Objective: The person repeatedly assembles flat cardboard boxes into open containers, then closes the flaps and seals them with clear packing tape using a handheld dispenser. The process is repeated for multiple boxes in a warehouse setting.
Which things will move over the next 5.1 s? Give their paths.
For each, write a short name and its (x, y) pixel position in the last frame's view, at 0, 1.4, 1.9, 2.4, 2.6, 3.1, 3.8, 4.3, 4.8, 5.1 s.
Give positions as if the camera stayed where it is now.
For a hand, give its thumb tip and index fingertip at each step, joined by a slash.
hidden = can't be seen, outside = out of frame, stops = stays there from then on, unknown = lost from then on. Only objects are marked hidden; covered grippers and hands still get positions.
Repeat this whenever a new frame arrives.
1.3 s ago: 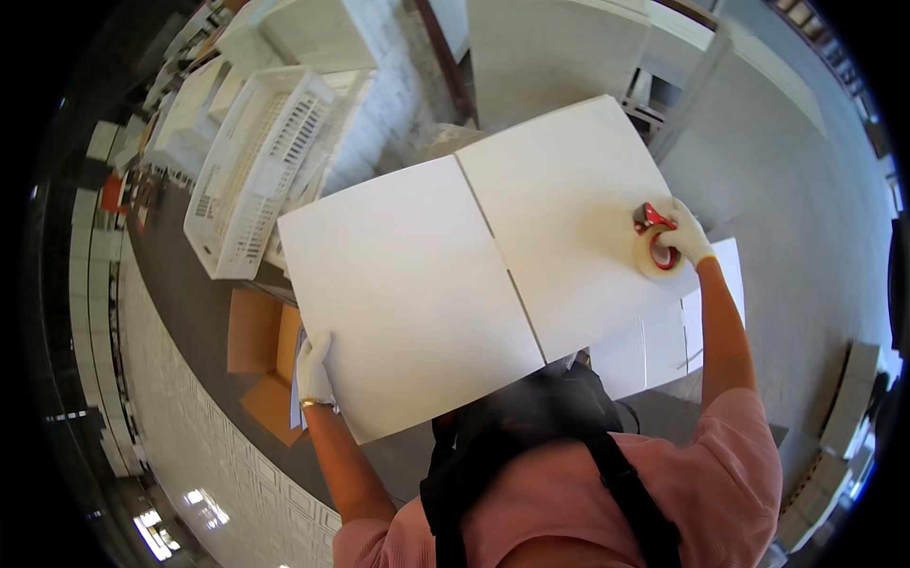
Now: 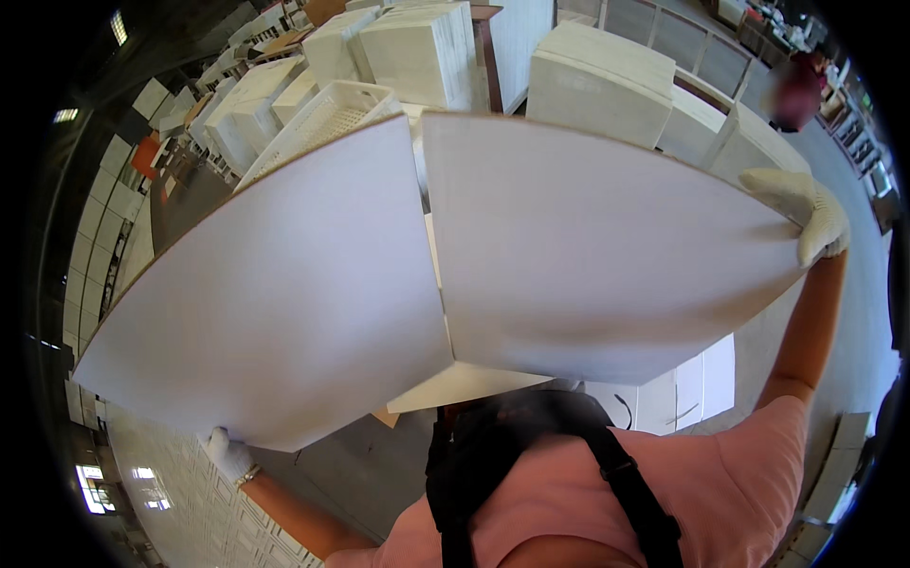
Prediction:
white cardboard box with brown interior: (441, 277) (441, 291) (448, 273) (475, 286) (492, 280) (485, 275) (486, 281) (483, 274) (502, 280) (505, 285)
left hand: (218, 423)/(213, 413) (305, 307)/(310, 271) (247, 237)/(264, 193) (452, 245)/(450, 197) (504, 299)/(513, 253) (482, 300)/(494, 263) (401, 309)/(401, 261) (405, 319)/(392, 274) (392, 318)/(382, 276) (384, 318)/(373, 281)
right hand: (794, 251)/(738, 182) (605, 220)/(572, 208) (650, 228)/(662, 219) (522, 316)/(498, 299) (560, 288)/(541, 252) (512, 98)/(507, 73) (573, 199)/(563, 211) (555, 194)/(543, 173) (519, 179)/(528, 139) (642, 217)/(656, 183)

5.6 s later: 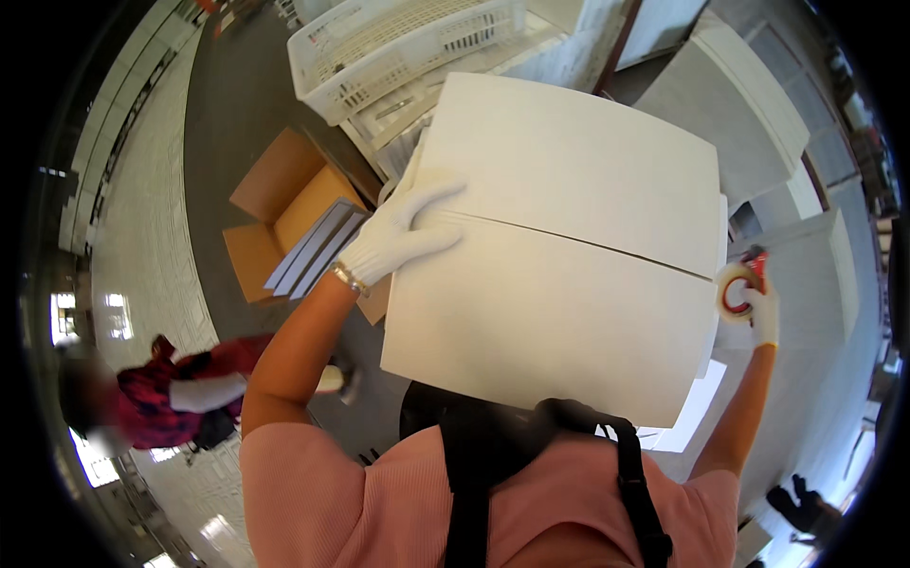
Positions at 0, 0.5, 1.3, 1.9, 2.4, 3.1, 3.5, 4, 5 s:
white cardboard box with brown interior: (562, 241) (562, 258) (515, 251) (517, 231) (522, 233) (565, 252) (555, 249) (588, 270) (583, 272)
red packing tape dispenser: (741, 287) (558, 309) (554, 245) (501, 220) (513, 226) (510, 233) (456, 237) (600, 305) (682, 319)
left hand: (449, 236)/(453, 184) (477, 257)/(480, 203) (548, 212)/(553, 233) (405, 194)/(434, 195) (438, 213)/(435, 236) (437, 231)/(430, 204) (644, 103)/(626, 97) (690, 151)/(674, 167) (689, 149)/(693, 134)
right hand: (746, 295)/(751, 266) (639, 268)/(625, 187) (635, 268)/(602, 188) (587, 256)/(526, 198) (583, 259)/(519, 204) (553, 251)/(501, 207) (507, 254)/(479, 234) (672, 315)/(652, 282) (703, 339)/(697, 300)

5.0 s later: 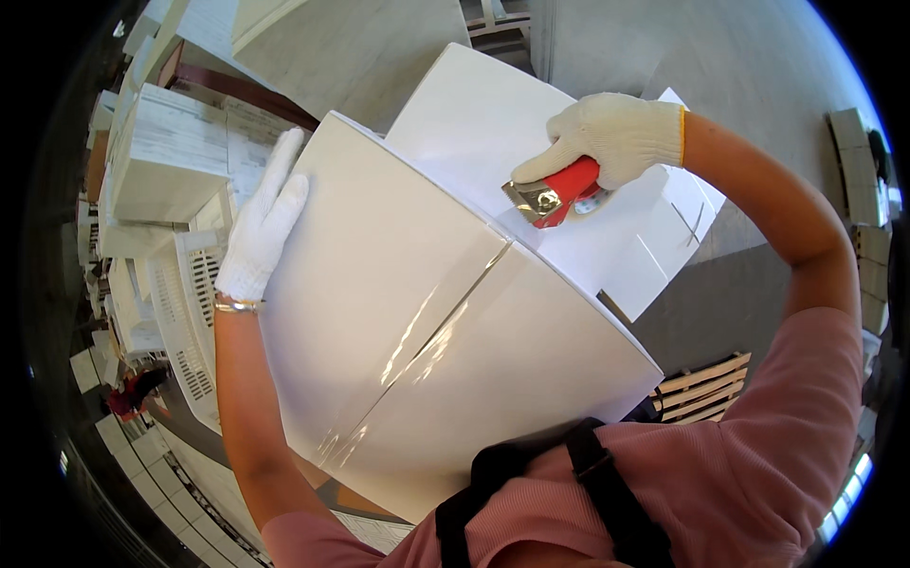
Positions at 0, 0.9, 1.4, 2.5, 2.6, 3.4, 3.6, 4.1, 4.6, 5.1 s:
white cardboard box with brown interior: (434, 327) (413, 347) (392, 372) (379, 416) (383, 402) (401, 357) (393, 372) (386, 413) (369, 452) (423, 384)
red packing tape dispenser: (555, 192) (589, 199) hidden (567, 191) stops
left hand: (303, 176)/(299, 138) (578, 220)/(541, 208) (374, 393)/(328, 360) (313, 468)/(289, 440) (335, 453)/(302, 438) (379, 435)/(376, 436) (365, 476)/(358, 477) (402, 477)/(397, 480) (333, 497)/(303, 480) (392, 476)/(403, 466)
right hand: (589, 187)/(528, 184) (591, 174)/(546, 153) (439, 301)/(376, 247) (424, 245)/(363, 189) (442, 265)/(376, 204) (291, 220)/(210, 225) (284, 246)/(263, 221) (244, 252)/(239, 213) (342, 236)/(343, 203) (486, 152)/(495, 148)

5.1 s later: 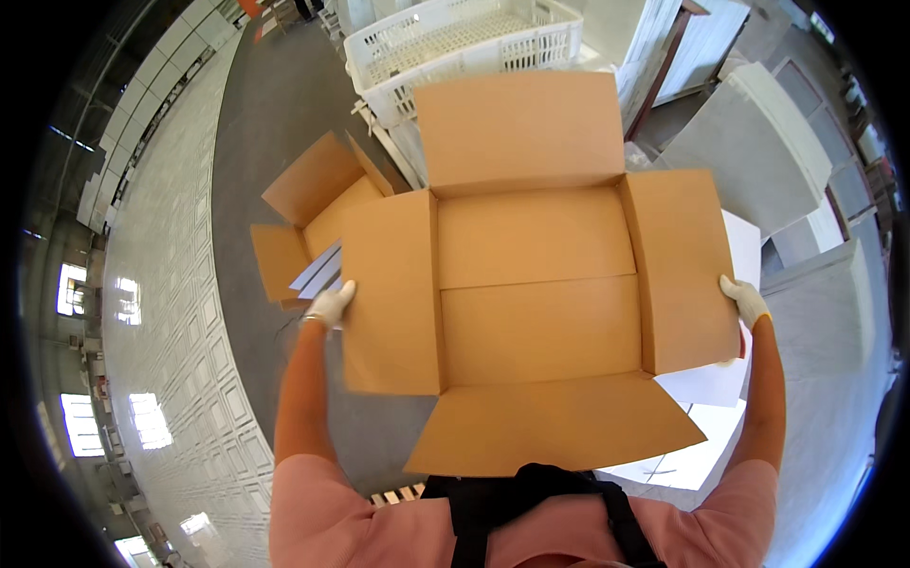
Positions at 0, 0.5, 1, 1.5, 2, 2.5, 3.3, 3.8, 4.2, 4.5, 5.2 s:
white cardboard box with brown interior: (537, 281) (495, 259) (255, 194) (323, 223) (327, 219) (320, 204) stops
white cardboard box with brown interior: (711, 376) (711, 376) (711, 376) (711, 376) (711, 376) (711, 376) (715, 266) (803, 233) (691, 197) (672, 200) (569, 184)
red packing tape dispenser: (741, 345) (741, 345) (741, 345) (741, 345) (741, 345) (732, 303) (741, 320) (746, 321) (735, 318) (753, 320) (753, 320)
left hand: (349, 280)/(354, 291) (303, 312)/(326, 325) (154, 312)/(170, 308) (249, 294)/(262, 300) (265, 292)/(253, 295) (408, 262)/(396, 237) (450, 223)/(424, 219) (408, 198)/(413, 187) (192, 250)/(203, 223) (200, 277)/(205, 255) (161, 157)/(208, 94)
right hand: (723, 272)/(715, 279) (762, 200)/(755, 199) (333, 28)/(352, 22) (391, 142)/(412, 141) (365, 175)/(365, 146) (722, 303)/(753, 286) (749, 323)/(753, 313) (752, 326)/(755, 321) (739, 323)/(748, 314) (814, 216)/(844, 159) (795, 169)/(795, 128)

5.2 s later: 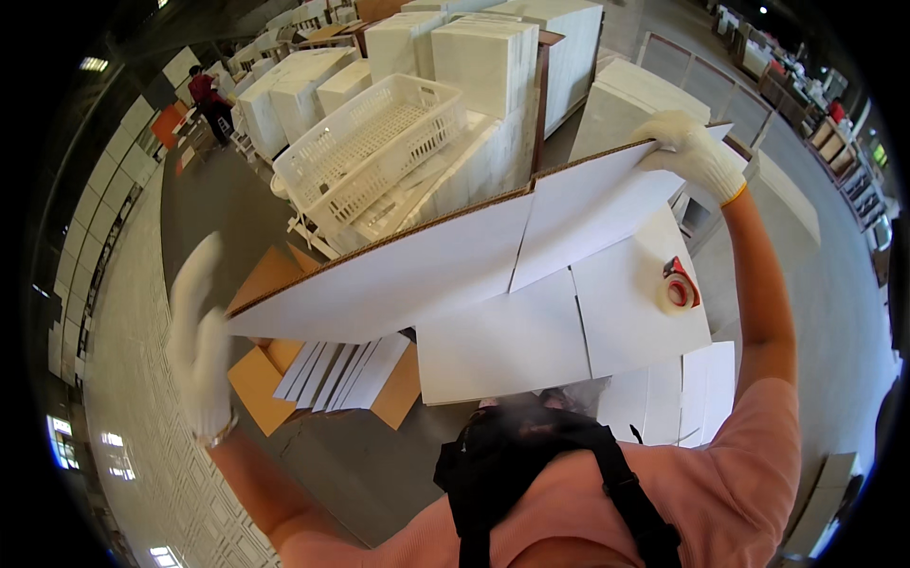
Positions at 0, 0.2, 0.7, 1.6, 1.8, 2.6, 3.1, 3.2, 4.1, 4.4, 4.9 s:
white cardboard box with brown interior: (491, 248) (494, 233) (502, 250) (497, 295) (500, 298) (530, 305) (542, 296) (539, 300) (543, 293) (541, 291) (536, 288)
left hand: (219, 306)/(227, 255) (349, 238)/(352, 225) (352, 262)/(366, 239) (375, 197)/(385, 194) (463, 211)/(449, 222) (452, 213)/(427, 203) (558, 285)/(567, 254) (542, 310)/(556, 268) (421, 362)/(497, 329) (411, 426)/(453, 374) (450, 290)/(436, 249)
right hand: (649, 168)/(638, 137) (637, 155)/(629, 102) (677, 202)/(667, 205) (624, 240)/(642, 230) (568, 272)/(566, 286) (587, 324)/(575, 309) (593, 303)/(581, 291) (596, 295)/(585, 284) (603, 245)/(582, 214) (608, 265)/(587, 244) (618, 254)/(612, 213)

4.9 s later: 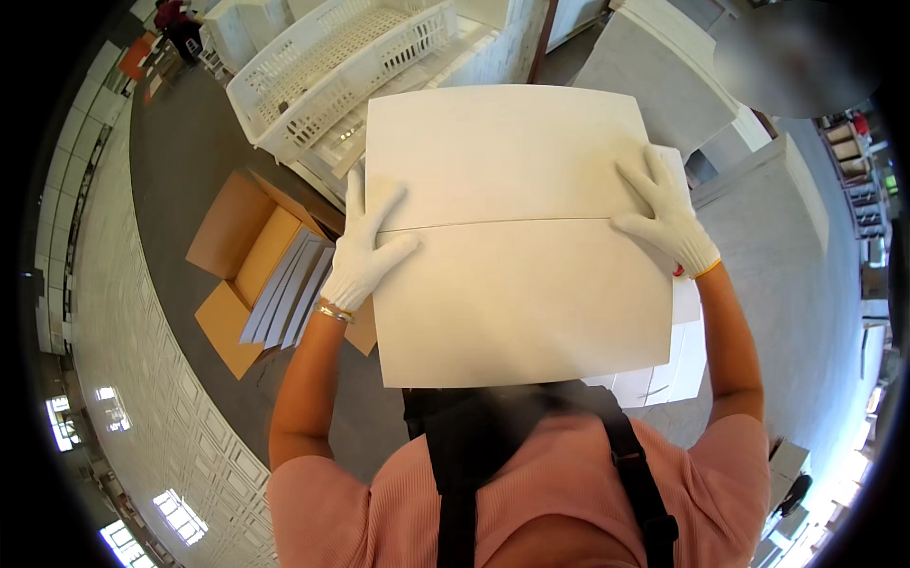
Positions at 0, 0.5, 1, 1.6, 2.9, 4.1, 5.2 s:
white cardboard box with brown interior: (519, 227) (542, 244) (532, 238) (544, 232) (542, 218) (547, 229) (547, 229)
red packing tape dispenser: (678, 270) (678, 270) (678, 270) (723, 216) (639, 193) (615, 212) (587, 211)
left hand: (416, 243)/(403, 191) (432, 236)/(419, 187) (403, 239)/(397, 183) (434, 235)/(415, 183) (416, 233)/(408, 226) (597, 192)/(575, 183) (544, 198)/(539, 219)
right hand: (620, 225)/(621, 172) (663, 223)/(661, 185) (690, 213)/(695, 191) (729, 221)/(726, 194) (662, 206)/(664, 140) (621, 229)/(611, 158) (614, 237)/(582, 179)

